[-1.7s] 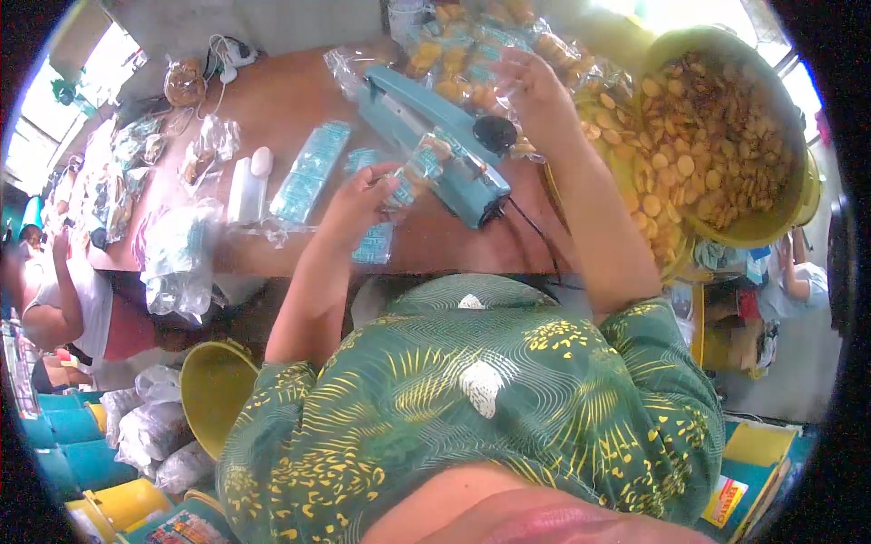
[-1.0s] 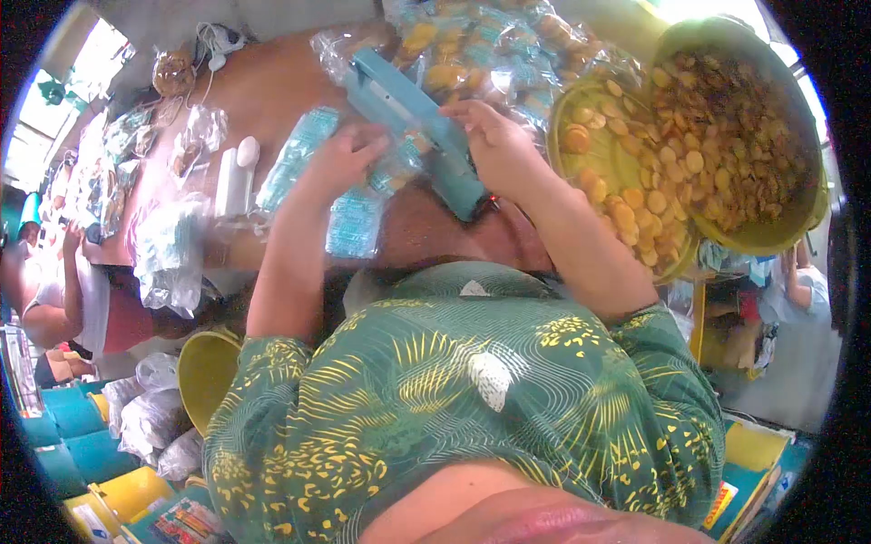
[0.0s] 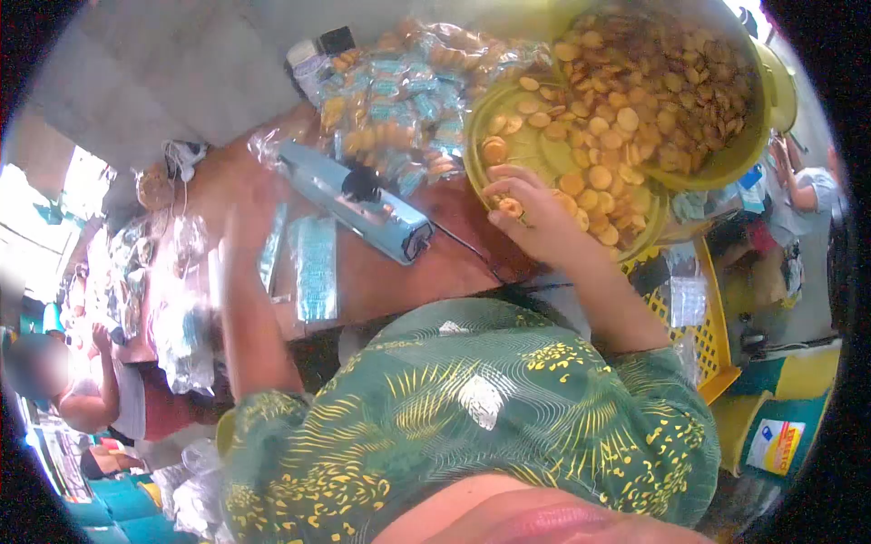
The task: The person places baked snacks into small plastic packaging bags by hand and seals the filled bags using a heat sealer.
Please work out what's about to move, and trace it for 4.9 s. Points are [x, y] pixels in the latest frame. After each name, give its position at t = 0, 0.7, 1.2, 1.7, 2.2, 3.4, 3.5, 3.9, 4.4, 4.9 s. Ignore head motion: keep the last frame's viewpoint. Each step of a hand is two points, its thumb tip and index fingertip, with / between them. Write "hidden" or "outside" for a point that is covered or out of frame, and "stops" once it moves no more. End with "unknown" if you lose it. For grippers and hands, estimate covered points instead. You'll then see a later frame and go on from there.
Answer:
small teal-printed plastic snack bag: hidden [265, 242] [241, 240] [524, 251] [513, 224] [512, 211] [513, 213] [504, 228] stops
handful of round golden biscuits: [509, 208] [511, 94] [548, 143] [549, 166] [545, 164] [540, 152] [540, 146] [514, 202] [508, 209] [508, 220]
left hand: [275, 187]/[263, 179] [298, 238]/[288, 248] [245, 234]/[242, 230] [522, 233]/[520, 220] [496, 210]/[499, 210] [510, 238]/[517, 213] [510, 239]/[517, 215] [518, 246]/[526, 220] [513, 240]/[520, 213] [516, 247]/[525, 214]
right hand: [492, 216]/[491, 190] [522, 93]/[537, 88] [543, 129]/[541, 121] [552, 168]/[560, 155] [541, 168]/[548, 152] [534, 163]/[532, 142] [536, 160]/[534, 140] [513, 199]/[505, 193] [528, 154]/[527, 137] [553, 136]/[560, 133]

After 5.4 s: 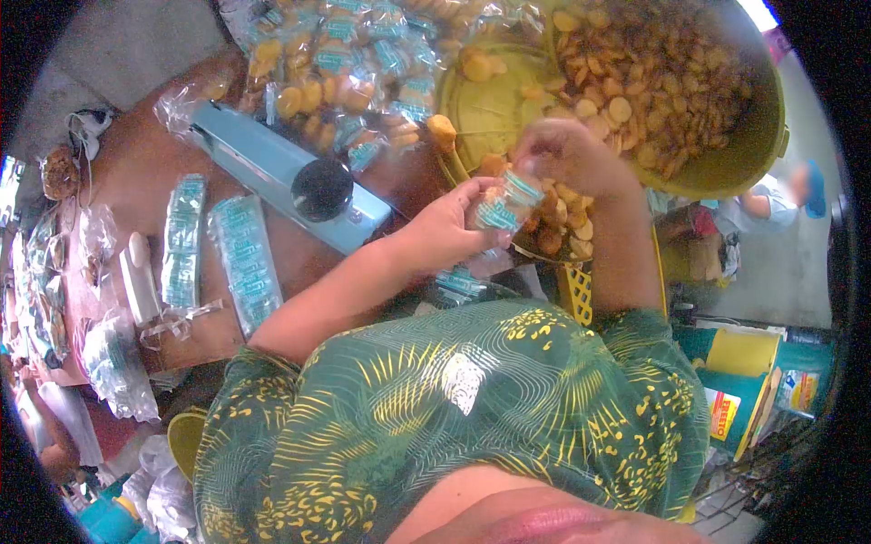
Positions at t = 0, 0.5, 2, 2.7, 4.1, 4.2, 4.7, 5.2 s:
small teal-printed plastic snack bag: [501, 209] [501, 204] [495, 203] [488, 201] [408, 224] [363, 228] [280, 195] [275, 201]
handful of round golden biscuits: [480, 64] [481, 62] [508, 174] hidden hidden hidden hidden hidden
left hand: [512, 240]/[510, 191] [516, 241]/[513, 186] [512, 234]/[510, 184] [505, 222]/[500, 181] [384, 237]/[391, 200] [349, 245]/[346, 210] [269, 217]/[275, 193] [263, 219]/[264, 195]
right hand: [520, 156]/[521, 149] [477, 72]/[485, 60] [498, 137]/[506, 111] [495, 175]/[501, 164] [425, 184]/[426, 120] [373, 190]/[368, 132] [333, 138]/[320, 87] [333, 151]/[311, 129]

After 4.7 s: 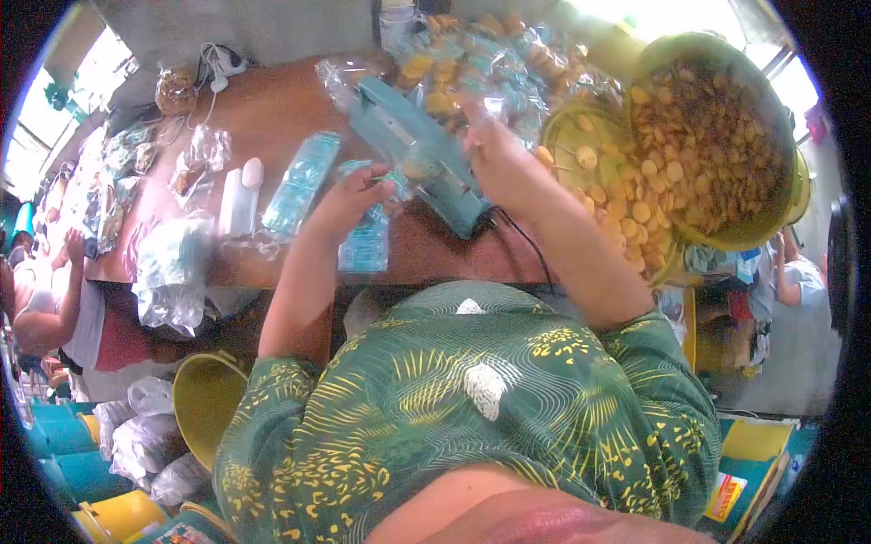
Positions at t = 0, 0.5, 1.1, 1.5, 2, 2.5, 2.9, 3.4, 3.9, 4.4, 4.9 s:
small teal-printed plastic snack bag: [406, 174] [397, 178] [460, 198] hidden hidden hidden hidden hidden hidden hidden hidden
small teal-printed plastic snack bag: hidden hidden hidden hidden [312, 164] [395, 144] [579, 199] [586, 212] [586, 214] [572, 214] [582, 213]
handful of round golden biscuits: hidden hidden hidden [560, 161] [569, 175] [592, 181] [608, 198] [621, 198] [607, 206] [591, 205] [581, 218]
left hand: [393, 185]/[399, 172] [386, 186]/[388, 172] [413, 209]/[427, 182] [354, 146]/[338, 133] [350, 176]/[333, 183] [398, 95]/[408, 98] [580, 181]/[578, 180] [584, 200]/[584, 198] [581, 217]/[588, 198] [583, 238]/[584, 197] [583, 242]/[592, 205]
right hand: [469, 139]/[468, 101] [466, 149]/[453, 128] [542, 152]/[539, 132] [554, 169]/[555, 148] [566, 181]/[578, 170] [597, 172]/[596, 177] [616, 195]/[618, 198] [635, 191]/[632, 186] [608, 210]/[611, 201] [580, 204]/[589, 192] [596, 160]/[600, 150]

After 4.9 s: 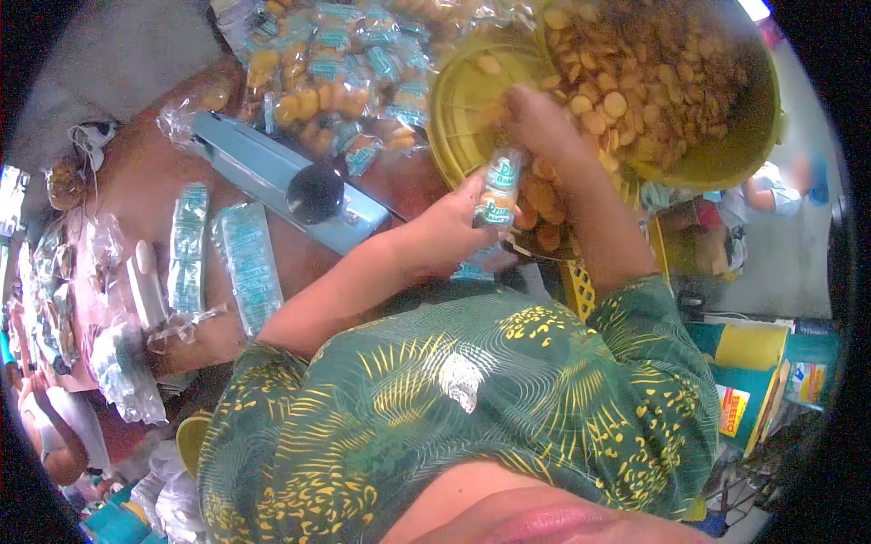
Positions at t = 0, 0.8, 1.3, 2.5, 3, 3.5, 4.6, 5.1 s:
small teal-printed plastic snack bag: [497, 197] [503, 207] [498, 207] [507, 197] [505, 211] [510, 195] [267, 220] [263, 228]
left hand: [504, 234]/[507, 183] [509, 238]/[514, 202] [513, 239]/[513, 199] [529, 238]/[520, 189] [526, 247]/[520, 193] [517, 241]/[516, 189] [256, 236]/[265, 206] [246, 232]/[260, 208]
right hand: [506, 116]/[509, 103] [522, 192]/[523, 174] [503, 171]/[511, 159] [500, 64]/[500, 58] [520, 168]/[513, 155] [536, 150]/[548, 135] [308, 152]/[284, 109] [315, 177]/[290, 166]

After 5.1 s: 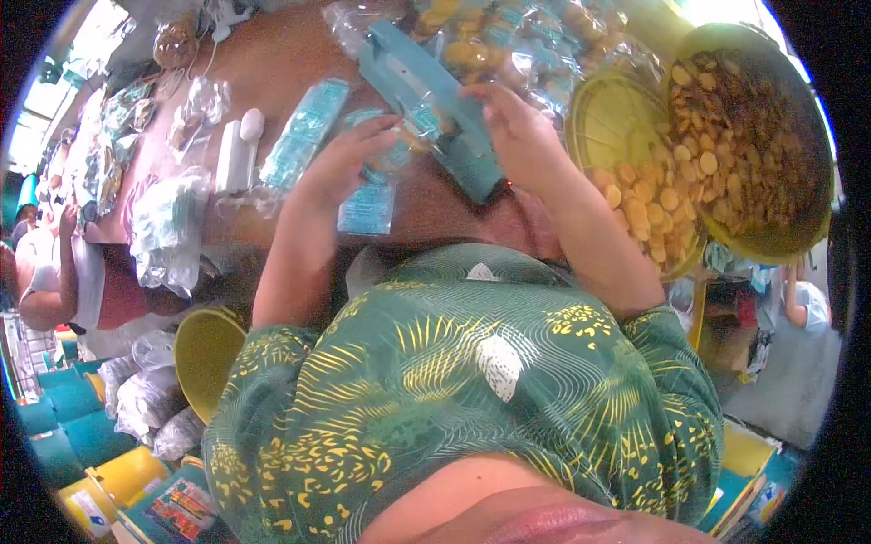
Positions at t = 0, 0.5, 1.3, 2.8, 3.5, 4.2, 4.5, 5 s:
blue heat sealer: [431, 109] [455, 111] stops
small teal-printed plastic snack bag: [401, 139] [460, 238] hidden hidden hidden hidden hidden hidden
small teal-printed plastic snack bag: hidden hidden [308, 125] [620, 204] [631, 213] [627, 208] [618, 202] [618, 207]
handful of round golden biscuits: hidden hidden hidden [646, 193] [669, 208] [634, 201] hidden hidden
handful of round golden biscuits: hidden hidden hidden [645, 144] [645, 144] [661, 156] [681, 212] [662, 202]
left hand: [390, 132]/[402, 124] [428, 226]/[451, 181] [346, 131]/[336, 132] [617, 195]/[610, 195] [621, 210]/[628, 190] [632, 220]/[637, 184] [631, 214]/[631, 187] [623, 215]/[627, 182]
right hand: [490, 110]/[469, 92] [577, 142]/[572, 111] [630, 118]/[644, 116] [650, 195]/[654, 187] [654, 206]/[659, 199] [650, 162]/[652, 149] [662, 208]/[659, 193] [651, 205]/[654, 193]

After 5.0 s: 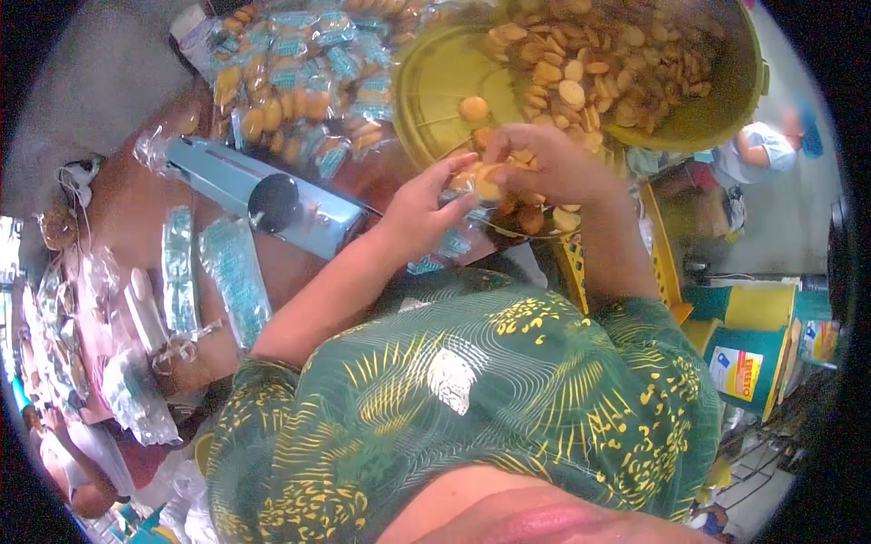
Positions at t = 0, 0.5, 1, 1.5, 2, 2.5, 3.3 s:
small teal-printed plastic snack bag: [463, 197] [465, 191] [461, 191] [465, 172] stops
handful of round golden biscuits: [491, 182] [485, 148] [466, 168] [464, 178] hidden hidden hidden
round golden biscuit: [474, 109] [474, 109] [474, 109] [474, 109] [477, 106] [484, 133] [471, 146]
right hand: [496, 178]/[496, 161] [497, 145]/[503, 138] [468, 168]/[475, 151] [495, 131]/[496, 118] [485, 108]/[482, 95] [492, 136]/[478, 126] [506, 124]/[515, 118]

